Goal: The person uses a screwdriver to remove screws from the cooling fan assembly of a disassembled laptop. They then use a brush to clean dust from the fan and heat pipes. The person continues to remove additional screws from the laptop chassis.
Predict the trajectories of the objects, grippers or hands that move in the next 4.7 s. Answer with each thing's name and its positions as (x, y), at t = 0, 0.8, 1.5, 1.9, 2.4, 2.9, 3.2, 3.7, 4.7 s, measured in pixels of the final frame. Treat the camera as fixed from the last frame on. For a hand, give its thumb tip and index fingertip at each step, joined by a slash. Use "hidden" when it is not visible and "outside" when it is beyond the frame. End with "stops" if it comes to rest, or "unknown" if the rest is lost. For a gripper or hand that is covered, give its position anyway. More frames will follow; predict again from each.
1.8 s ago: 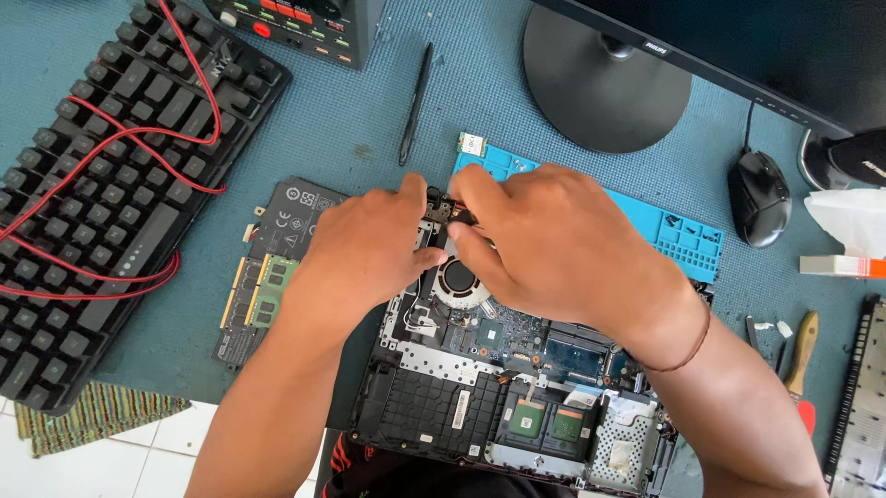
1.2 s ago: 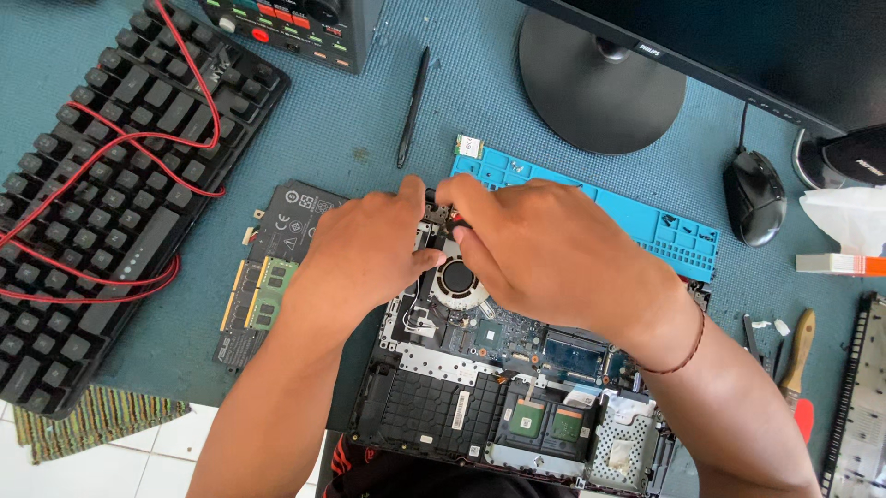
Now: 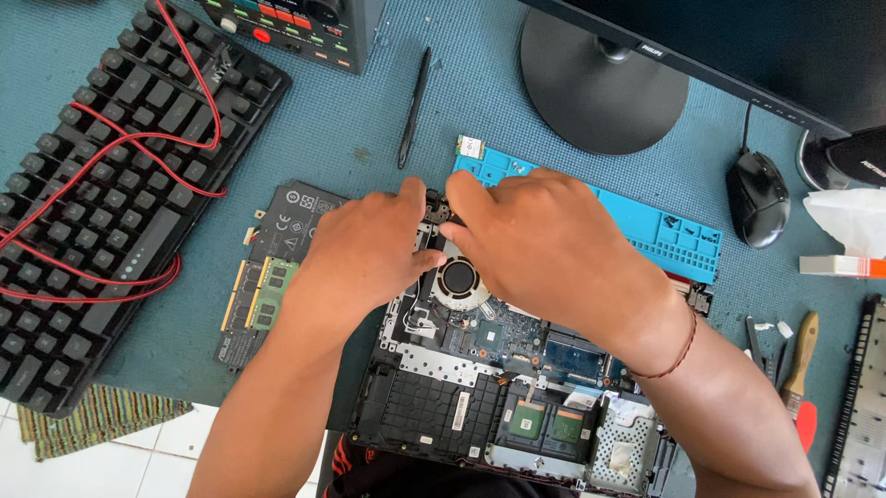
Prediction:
black and red screwdriver: hidden hidden (728, 240) (768, 312) (644, 360) (618, 358) (620, 352) (618, 352) (618, 361)
left hand: (435, 259)/(406, 219) (438, 260)/(407, 219) (458, 267)/(433, 232) (472, 266)/(437, 237) (532, 349)/(521, 298) (568, 343)/(546, 333) (563, 338)/(550, 320) (574, 346)/(543, 327) (566, 338)/(523, 328)
right hand: (456, 227)/(487, 216) (456, 230)/(485, 216) (756, 244)/(760, 222) (806, 322)/(807, 309) (659, 375)/(681, 364) (629, 378)/(640, 364) (632, 377)/(632, 344) (630, 381)/(629, 343) (638, 388)/(625, 353)

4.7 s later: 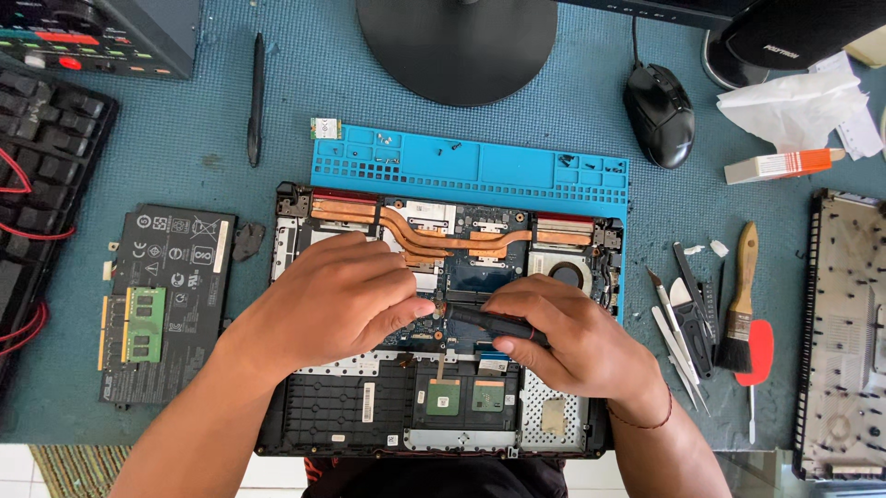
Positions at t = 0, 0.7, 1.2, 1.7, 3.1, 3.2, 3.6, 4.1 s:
black and red screwdriver: (485, 320) (487, 317) (489, 321) (483, 317) (481, 318) (481, 318) (486, 310) (535, 216)
left hand: (428, 306)/(385, 305) (429, 306)/(382, 306) (433, 309)/(385, 302) (426, 309)/(387, 309) (423, 312)/(386, 314) (423, 309)/(386, 316) (424, 310)/(399, 301) (396, 271)/(391, 240)
right hand: (502, 344)/(491, 309) (507, 343)/(493, 309) (504, 348)/(492, 308) (503, 342)/(491, 307) (502, 344)/(488, 306) (502, 342)/(487, 307) (510, 333)/(496, 306) (558, 238)/(558, 208)

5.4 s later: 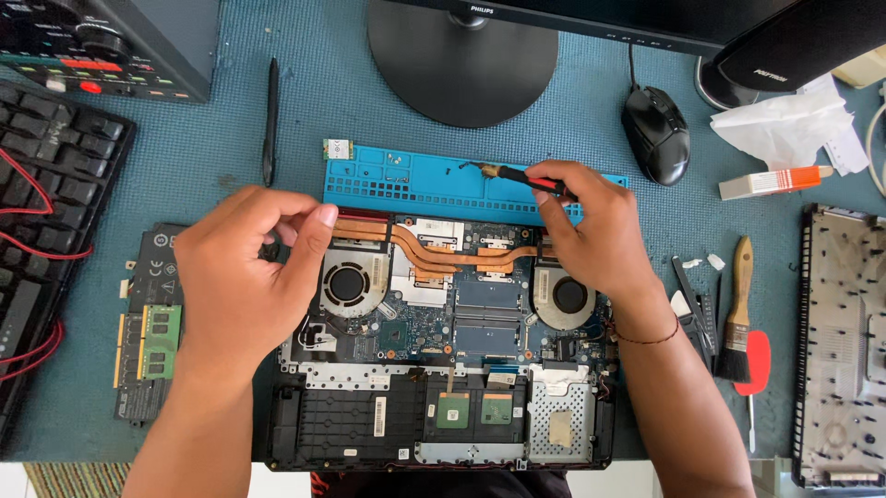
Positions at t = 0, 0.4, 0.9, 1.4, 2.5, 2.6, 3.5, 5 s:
black and red screwdriver: (526, 178) (547, 184) (503, 255) (508, 268) (732, 240) (761, 243) (699, 240) (703, 241)
tiny black screw: (462, 166) (477, 171) (405, 251) (407, 269) (619, 230) (659, 254) hidden hidden
left hand: (325, 207)/(318, 229) (363, 231)/(359, 221) (402, 262)/(409, 251) (411, 280)/(413, 272) (412, 267)/(420, 253) (430, 269)/(432, 265) (592, 303)/(590, 292) (586, 297)/(591, 288)
right hand: (542, 194)/(531, 174) (572, 200)/(560, 178) (530, 271)/(519, 246) (547, 280)/(530, 254) (738, 241)/(792, 222) (764, 241)/(841, 224) (699, 244)/(729, 205) (700, 245)/(721, 211)

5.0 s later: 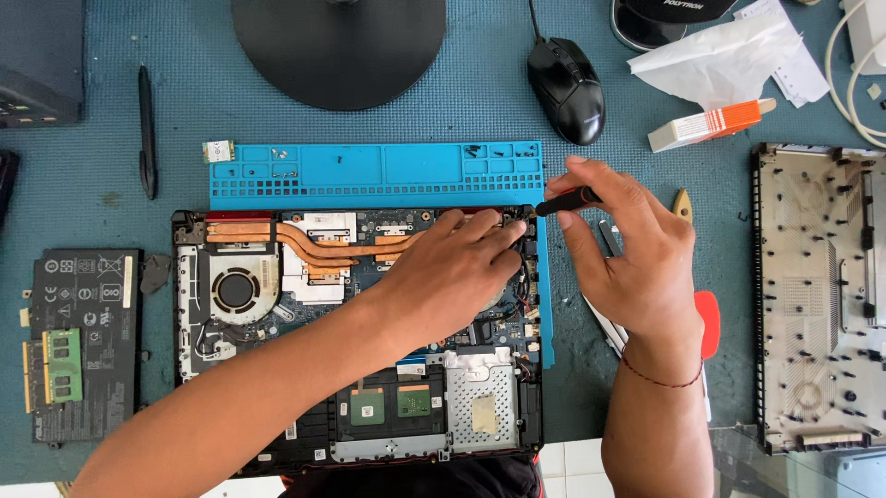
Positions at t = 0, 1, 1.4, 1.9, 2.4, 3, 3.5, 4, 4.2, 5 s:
left hand: (493, 274)/(499, 264) (485, 275)/(495, 263) (476, 275)/(492, 267) (482, 298)/(497, 289) (476, 301)/(496, 294) (492, 327)/(500, 321) (461, 276)/(476, 268) (476, 271)/(496, 257) (479, 271)/(498, 256) (480, 270)/(504, 250)
right hand: (566, 206)/(574, 166) (557, 206)/(563, 166) (538, 200)/(562, 171) (578, 206)/(575, 155) (559, 204)/(562, 167) (567, 206)/(567, 162) (552, 208)/(557, 169) (552, 207)/(558, 174) (560, 209)/(561, 167) (569, 207)/(567, 162)

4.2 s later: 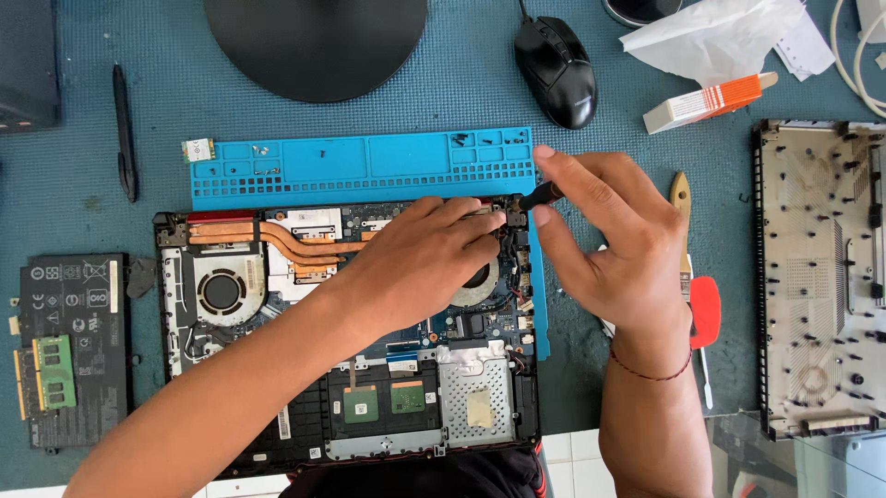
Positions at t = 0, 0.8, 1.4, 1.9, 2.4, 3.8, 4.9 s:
left hand: (469, 264)/(488, 247) (470, 262)/(494, 241) (471, 264)/(493, 243) (472, 264)/(494, 239) (469, 261)/(493, 240) (444, 240)/(439, 240) (466, 261)/(468, 255)

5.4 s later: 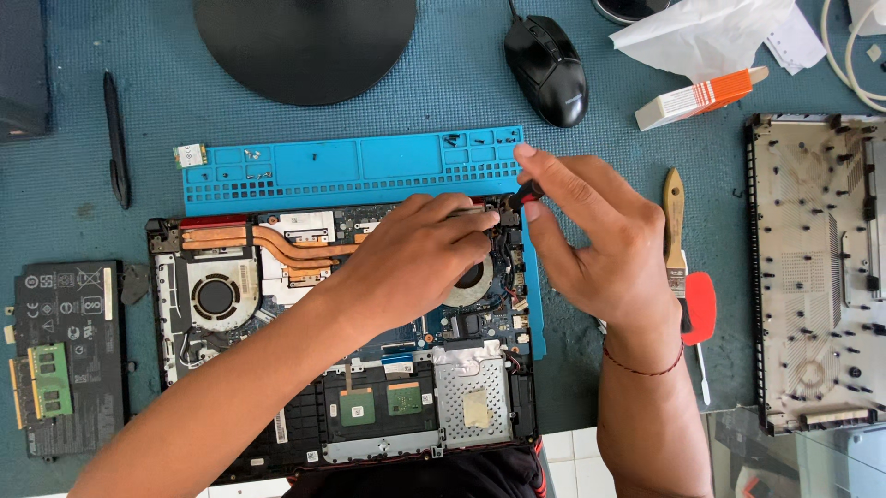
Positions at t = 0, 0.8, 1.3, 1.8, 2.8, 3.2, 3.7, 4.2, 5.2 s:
black and red screwdriver: (527, 192) (530, 194) (529, 196) (526, 190) (539, 179) (537, 181) (533, 183) (540, 180) (534, 186)
right hand: (537, 194)/(524, 153) (528, 193)/(525, 159) (518, 195)/(523, 164) (519, 187)/(522, 164) (545, 176)/(549, 136) (535, 180)/(545, 134) (535, 186)/(537, 138) (526, 172)/(545, 138) (517, 182)/(528, 153)

